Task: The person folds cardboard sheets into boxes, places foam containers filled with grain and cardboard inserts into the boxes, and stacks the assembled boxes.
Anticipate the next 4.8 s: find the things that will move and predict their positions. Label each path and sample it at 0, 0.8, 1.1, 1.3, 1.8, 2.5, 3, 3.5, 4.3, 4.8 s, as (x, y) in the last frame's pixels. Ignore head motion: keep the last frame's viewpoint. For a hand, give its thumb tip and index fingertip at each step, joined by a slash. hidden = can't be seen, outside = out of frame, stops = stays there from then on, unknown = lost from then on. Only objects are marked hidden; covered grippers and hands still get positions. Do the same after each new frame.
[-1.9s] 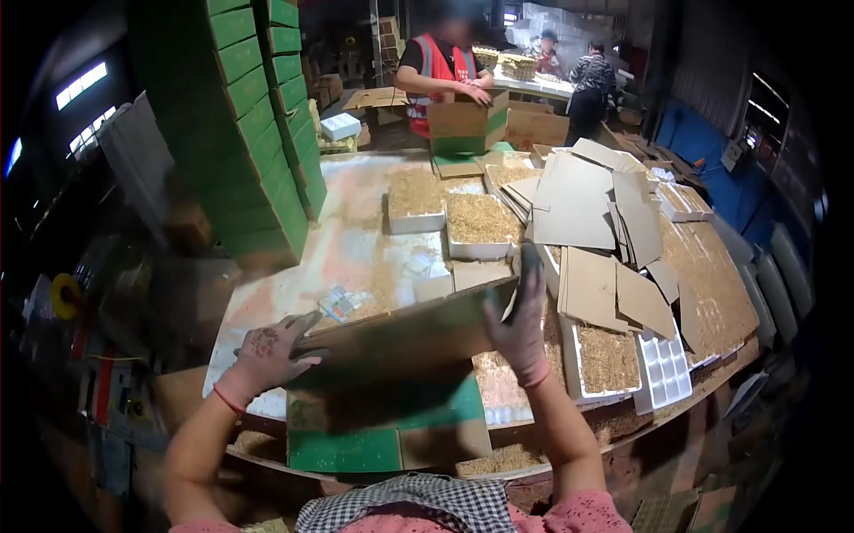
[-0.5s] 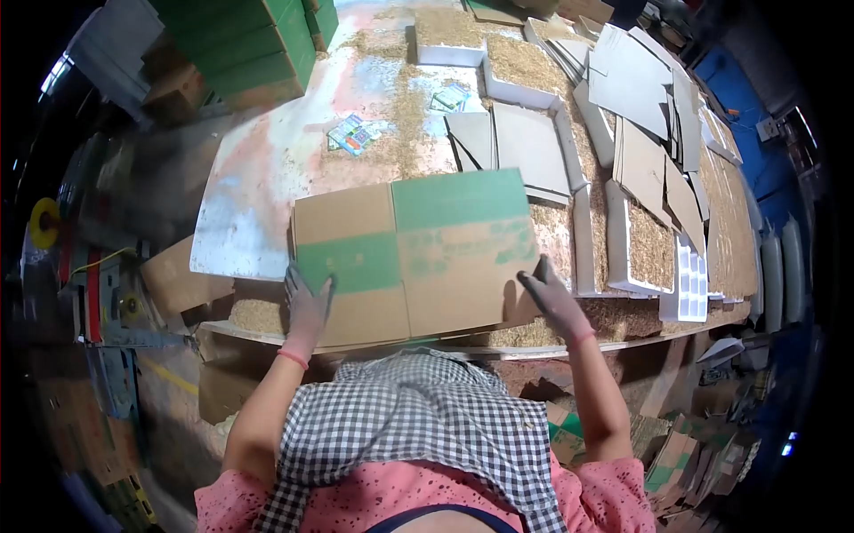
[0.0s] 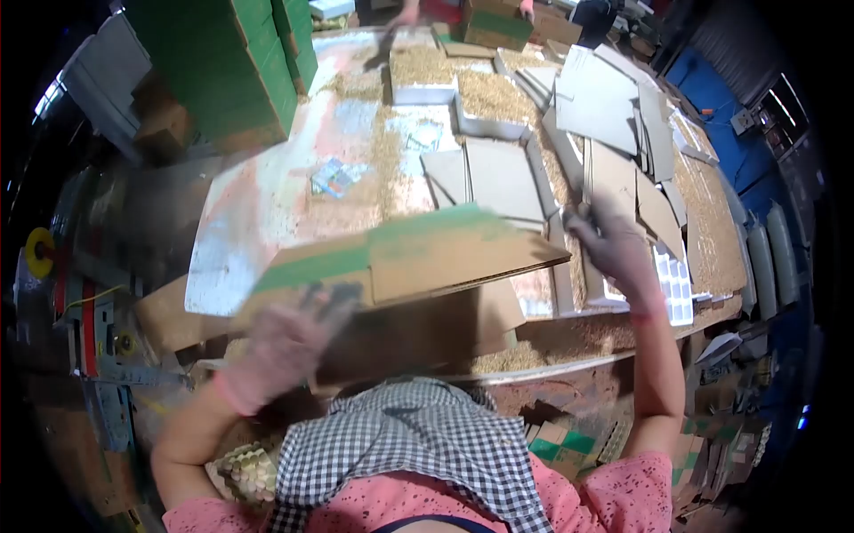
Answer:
green and brown cardboard box: (400, 266) (416, 265) (403, 284) (395, 282) (420, 297) (415, 299) (418, 270) (421, 276) (429, 288) (429, 288)
white foam tray of grain: (611, 282) (611, 282) (611, 282) (611, 282) (611, 282) (613, 275) (591, 253) (412, 276) (419, 295) hidden
cardboard insert sheet: (611, 180) (611, 180) (611, 180) (611, 180) (611, 180) (611, 180) (611, 180) (611, 180) (567, 170) (394, 232)
small colorful leaflet: (336, 176) (336, 176) (336, 176) (336, 176) (336, 176) (336, 176) (336, 176) (338, 177) (340, 180) (346, 151)
left hand: (320, 333)/(352, 294) (479, 324)/(523, 286) (475, 350)/(497, 313) (414, 269)/(412, 179) (312, 235)/(323, 199) (362, 248)/(374, 236) (378, 228)/(401, 189) (349, 224)/(375, 181) (339, 177)/(332, 175) (336, 146)/(340, 140)
right hand: (563, 229)/(570, 200) (451, 239)/(447, 202) (464, 188)/(483, 143) (499, 249)/(504, 219) (350, 356)/(350, 321) (617, 321)/(633, 315) (647, 333)/(657, 298) (489, 285)/(498, 281) (577, 226)/(574, 198) (436, 286)/(407, 286)

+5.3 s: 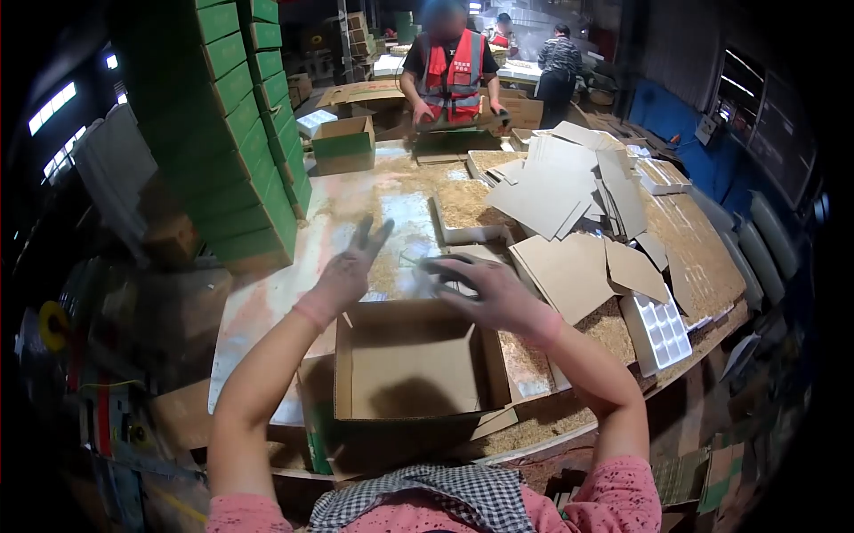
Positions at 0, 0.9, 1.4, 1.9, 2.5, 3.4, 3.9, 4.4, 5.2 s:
green and brown cardboard box: (416, 370) (379, 360) (230, 334) (327, 290) stops
green and brown cardboard box: (318, 426) (318, 426) (318, 426) (370, 371) (465, 373) (487, 346) (474, 380) (483, 349) (443, 389)
cardboard insert sheet: (407, 376) (377, 371) (221, 343) (332, 294) stops
left hand: (357, 276)/(387, 232) (353, 388)/(312, 343) (222, 368)/(203, 357) (268, 351)/(274, 345) (436, 420)/(428, 380) (458, 342)/(459, 295) (527, 429)/(522, 367) (364, 377)/(356, 340) (362, 366)/(371, 353)
right hand: (441, 292)/(433, 260) (455, 348)/(446, 344) (256, 317)/(270, 303) (459, 308)/(473, 295) (525, 323)/(521, 317) (510, 366)/(507, 354) (495, 351)/(490, 316) (480, 383)/(476, 344) (596, 355)/(603, 368)

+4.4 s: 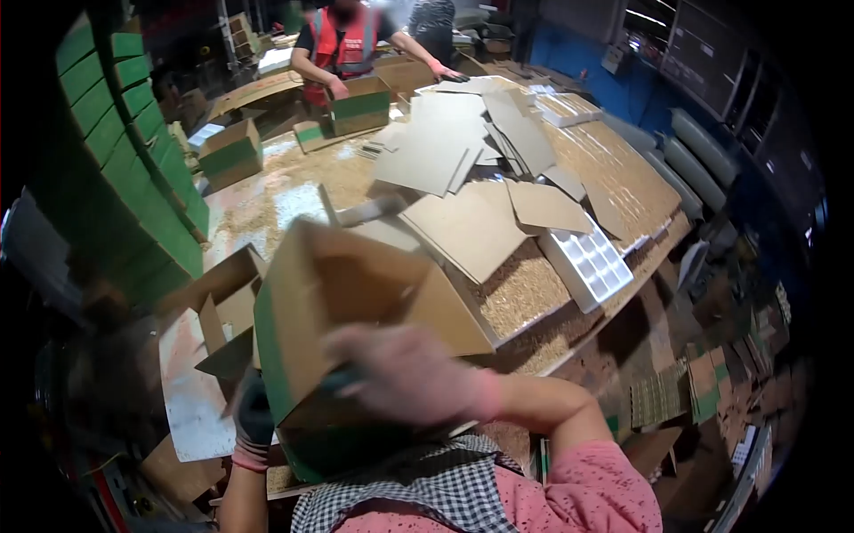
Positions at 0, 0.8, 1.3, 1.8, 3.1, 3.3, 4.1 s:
green and brown cardboard box: (360, 340) (360, 379) (337, 380) (349, 358) (369, 336) stops
white foam tray of grain: (520, 293) (521, 283) (437, 298) (349, 359) (373, 340) stops
cardboard insert sheet: hidden hidden hidden (425, 165) (402, 166) (350, 150) (292, 311)
bunch of cardboard sheets: (464, 229) (464, 229) (464, 229) (464, 229) (455, 221) (387, 237) (365, 244)
left hand: (269, 391)/(252, 356) (269, 380)/(274, 364) (275, 350)/(278, 313) (267, 367)/(266, 331) (386, 179)/(378, 179) (323, 188)/(316, 189) (294, 386)/(291, 374)
right hand: (353, 382)/(335, 341) (520, 305)/(535, 315) (525, 318)/(515, 288) (403, 343)/(398, 330) (447, 199)/(442, 182) (409, 193)/(399, 183) (301, 294)/(300, 289)

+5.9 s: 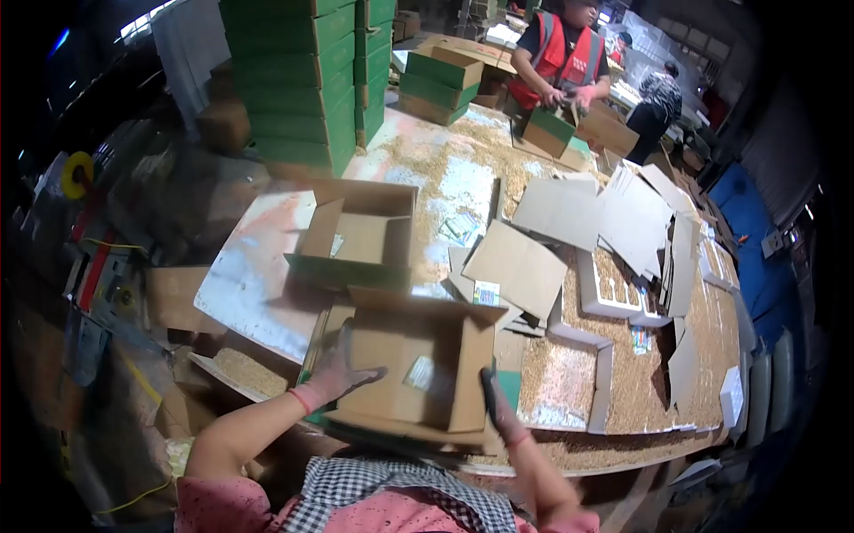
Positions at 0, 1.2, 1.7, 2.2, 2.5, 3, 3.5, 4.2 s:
green and brown cardboard box: (355, 237) (316, 300) (328, 296) stops
green and brown cardboard box: (411, 370) (321, 224) stops
green and brown cardboard box: (504, 386) (504, 386) (407, 376) (527, 351) (491, 152) (484, 162) (425, 201) (503, 251)
cardboard insert sheet: (407, 373) (303, 227) (312, 224) stops
small colorful leaflet: (420, 372) (318, 240) (326, 239) stops
left hand: (379, 375)/(347, 321) (273, 294)/(274, 280) (322, 359)/(297, 340) (353, 365)/(324, 338) (349, 385)/(314, 356) (347, 387)/(312, 353) (304, 395)/(289, 360) (273, 384)/(265, 355)
right hand: (489, 366)/(493, 349) (392, 259)/(381, 255) (500, 350)/(509, 341) (624, 381)/(615, 376) (498, 210)/(491, 205) (473, 203)/(471, 203) (434, 266)/(441, 262) (509, 320)/(511, 308)

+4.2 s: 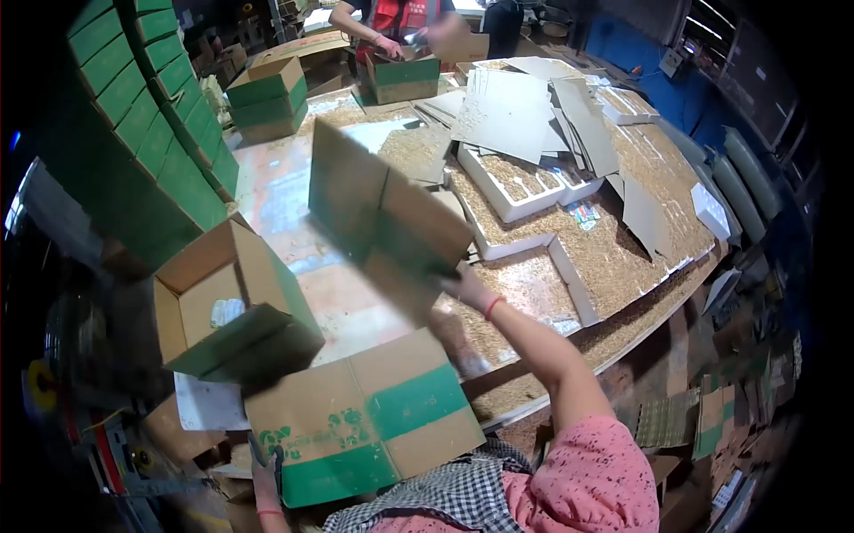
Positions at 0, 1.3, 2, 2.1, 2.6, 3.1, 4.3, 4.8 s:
green and brown cardboard box: (383, 220) (492, 297) (490, 327) (453, 337) (467, 331) (461, 338) (459, 339) (454, 349)
white foam tray of grain: (611, 266) (611, 266) (611, 266) (611, 266) (611, 266) (610, 268) (519, 343) (662, 237)
cardboard insert sheet: (640, 216) (640, 216) (640, 216) (640, 216) (640, 216) (640, 216) (640, 216) (631, 171)
left hand: (277, 456)/(256, 435) (399, 284)/(372, 266) (547, 328)/(539, 260) (483, 329)/(463, 262) (393, 339)/(375, 308) (393, 351)/(379, 307) (403, 322)/(387, 275) (546, 247)/(561, 187)
right hand: (430, 279)/(426, 265) (624, 334)/(604, 321) (543, 262)/(538, 234) (548, 304)/(540, 293) (439, 440)/(425, 403) (607, 297)/(627, 308) (509, 314)/(509, 301) (642, 207)/(648, 191)

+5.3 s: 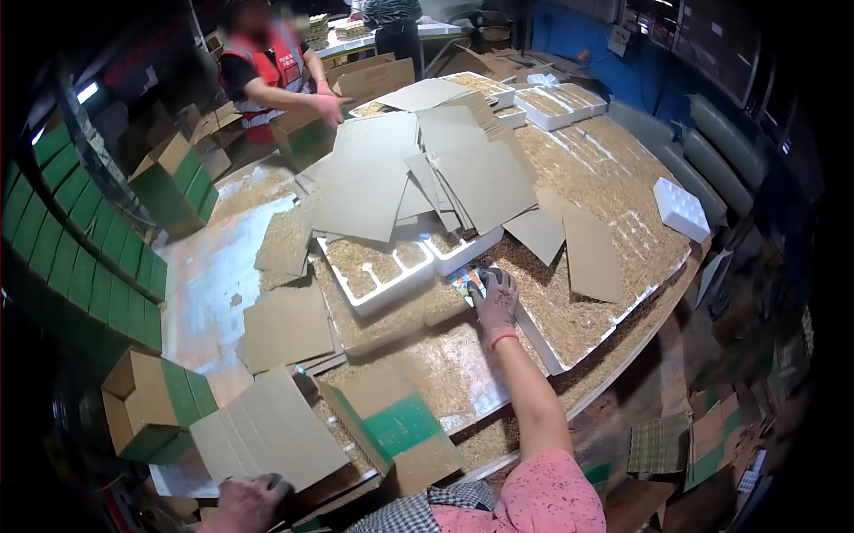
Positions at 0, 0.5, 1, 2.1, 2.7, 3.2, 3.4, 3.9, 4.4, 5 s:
green and brown cardboard box: (184, 433) (184, 433) (184, 433) (183, 439) (191, 443) (164, 460) stops
green and brown cardboard box: (144, 404) (144, 404) (144, 404) (146, 408) (181, 427) (154, 439) stops
green and brown cardboard box: (320, 460) (320, 460) (286, 475) (148, 355) (116, 397) stops
green and brown cardboard box: (400, 429) (400, 429) (400, 429) (400, 429) (400, 429) (244, 439) (253, 467) (267, 476) (285, 480) (296, 477)
cardboard insert sheet: (270, 433) (282, 455) (264, 488) (135, 366) (110, 404) stops
small colorful leaflet: (470, 282) (486, 282) (288, 490) (143, 367) (115, 413) stops
left hand: (283, 506)/(281, 490) (337, 487)/(332, 452) (230, 478)/(210, 449) (147, 447)/(133, 433) (207, 459)/(200, 459) (180, 472)/(121, 475) (221, 485)/(197, 451) (217, 461)/(183, 420) outside/(343, 493) (233, 478)/(213, 443)
right hand: (473, 286)/(483, 274) (478, 281)/(489, 281) (306, 475)/(288, 457) (174, 351)/(176, 325) (382, 368)/(409, 357) (353, 378)/(335, 351) (341, 387)/(346, 349) (308, 499)/(315, 485) (306, 433)/(301, 389) outside/(250, 502)

